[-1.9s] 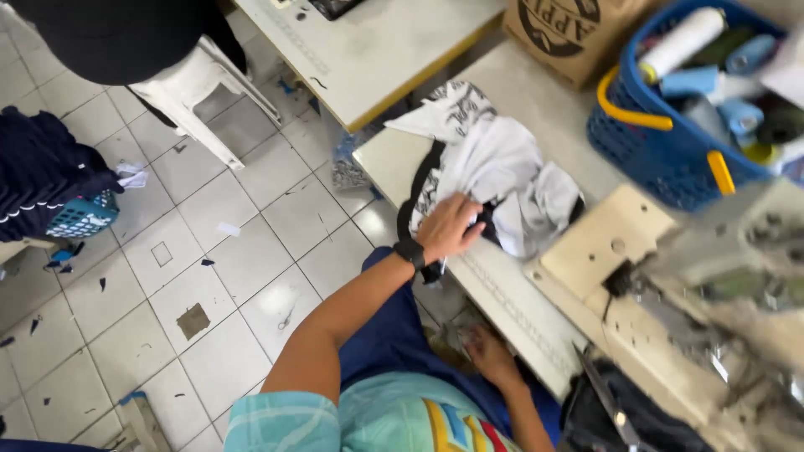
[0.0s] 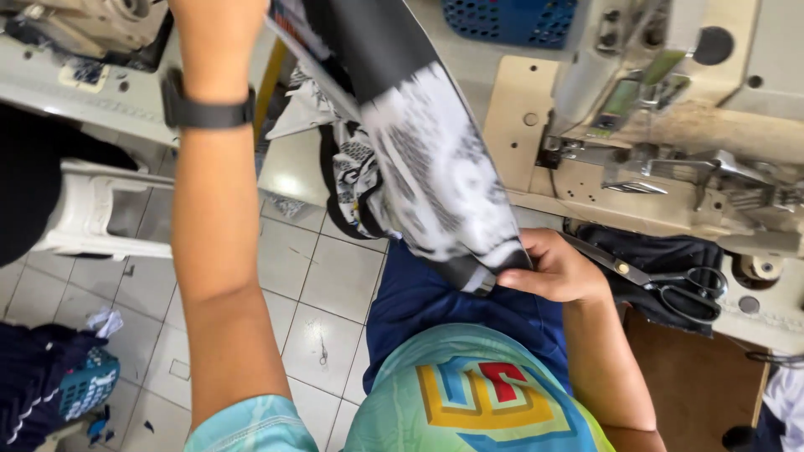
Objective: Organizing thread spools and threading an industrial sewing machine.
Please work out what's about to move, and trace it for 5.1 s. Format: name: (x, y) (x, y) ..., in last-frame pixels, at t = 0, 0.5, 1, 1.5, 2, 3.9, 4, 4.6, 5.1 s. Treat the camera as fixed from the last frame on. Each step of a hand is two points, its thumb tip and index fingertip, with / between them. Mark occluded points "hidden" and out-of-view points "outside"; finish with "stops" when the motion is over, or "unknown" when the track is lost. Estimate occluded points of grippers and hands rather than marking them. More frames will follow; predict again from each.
black and white printed jersey: (415, 144) (422, 118) (411, 152) (379, 168) (361, 192) (238, 132) (313, 115) (367, 165) (367, 192)
right hand: (497, 273)/(502, 267) (549, 204)/(553, 198) (542, 268)/(538, 256) (458, 205)/(449, 188) (470, 240)/(498, 196) (383, 103)/(447, 58) (401, 180)/(431, 137) (439, 195)/(439, 184) (530, 190)/(528, 186)

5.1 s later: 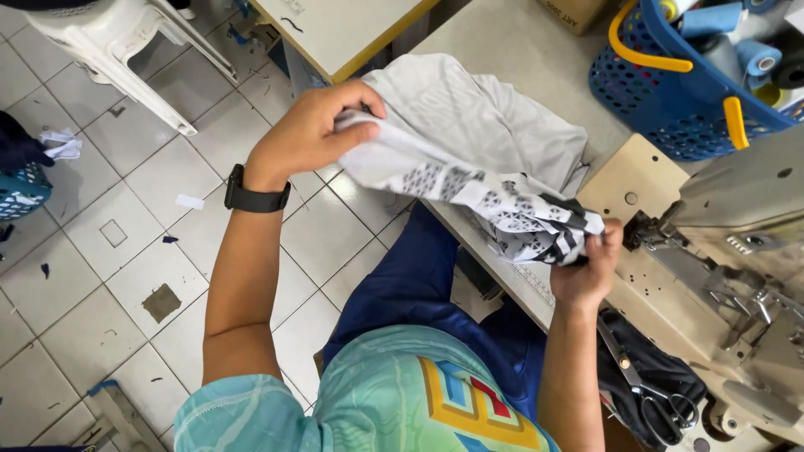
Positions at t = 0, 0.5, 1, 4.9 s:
black and white printed jersey: (471, 157) (489, 182) (457, 153) (444, 151)
left hand: (382, 126)/(383, 124) (388, 58)/(369, 103) (519, 202)/(517, 168) outside/(790, 3)
right hand: (598, 239)/(595, 235) (665, 280)/(661, 262) (611, 335)/(608, 327) unknown

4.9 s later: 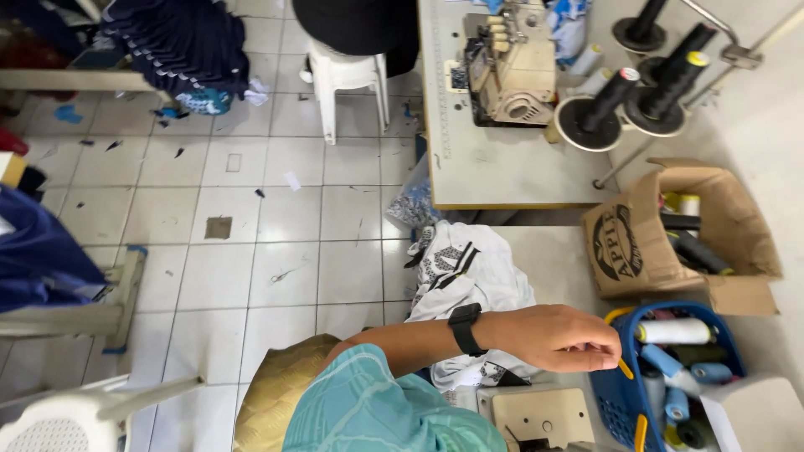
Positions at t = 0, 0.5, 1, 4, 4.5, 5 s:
left hand: (610, 359)/(606, 366) (695, 432)/(696, 436) outside unknown

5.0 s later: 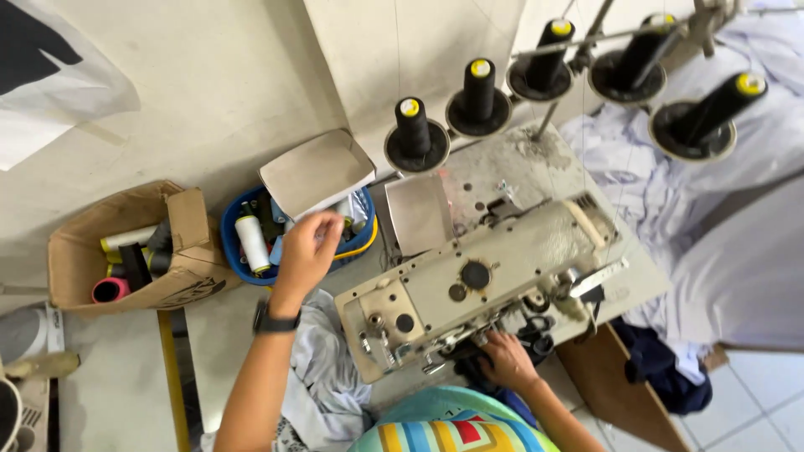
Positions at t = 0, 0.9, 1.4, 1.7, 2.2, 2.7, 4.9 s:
black-handled scissors: (528, 336) (596, 333) (637, 332) (637, 313) (663, 295) (767, 288) hidden
black thread cone: (413, 128) (477, 79) (423, 74) (394, 162) (469, 340) (485, 381) (123, 248)
black thread cone: (479, 90) (497, 108) (445, 110) (428, 133) (538, 285) (560, 340) (186, 224)
left hand: (339, 223)/(343, 223) (531, 105)/(511, 80) (474, 74)/(463, 67) (457, 110)/(457, 127) (509, 284)/(553, 273) (493, 344)/(555, 347) (561, 111)/(569, 110)
right hand: (480, 360)/(479, 346) (543, 347)/(559, 349) (622, 314)/(620, 293) (618, 296)/(607, 268) (661, 266)/(642, 274) (760, 275)/(754, 277) unknown

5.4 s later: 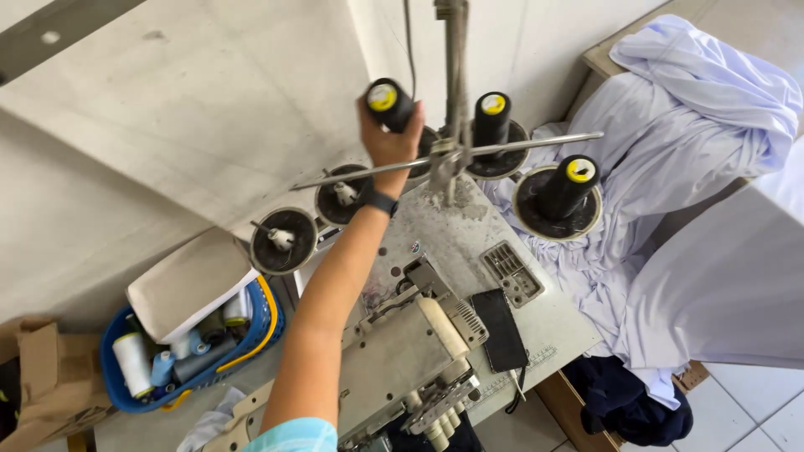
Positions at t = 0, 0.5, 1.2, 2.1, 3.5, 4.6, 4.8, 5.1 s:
black-handled scissors: hidden outside outside (491, 271) hidden (538, 342) (541, 344) (585, 376)
black thread cone: (389, 105) (491, 147) (421, 202) (376, 271) (24, 386) hidden hidden hidden
black thread cone: (491, 126) (496, 116) (442, 172) (407, 250) (45, 341) hidden hidden hidden
left hand: (424, 103)/(382, 86) (495, 163)/(499, 132) (415, 206)/(433, 188) (376, 262)/(396, 246) outside/(2, 367) (396, 260)/(398, 247) (475, 223)/(478, 208) (565, 241)/(547, 175)

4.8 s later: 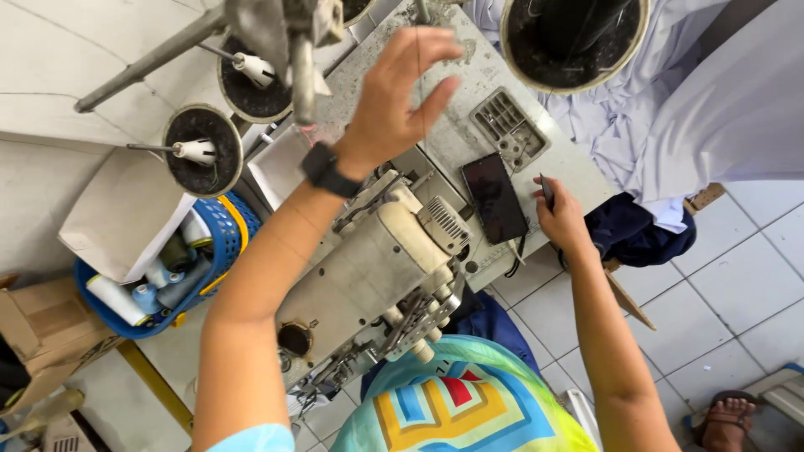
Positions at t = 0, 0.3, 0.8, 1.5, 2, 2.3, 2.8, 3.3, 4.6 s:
black-handled scissors: (553, 207) (602, 242) (642, 216) (616, 158) (576, 165) (524, 215) (463, 274) (420, 315) hidden
black thread cone: (580, 25) (590, 6) (519, 72) (452, 135) (356, 133) (20, 242) outside (45, 296) hidden
left hand: (458, 83)/(461, 54) (598, 87)/outside unknown
right hand: (542, 197)/(536, 179) (615, 186)/(599, 166) (663, 184)/(624, 191) (516, 109)/(541, 109) (553, 154)/(555, 143) unknown

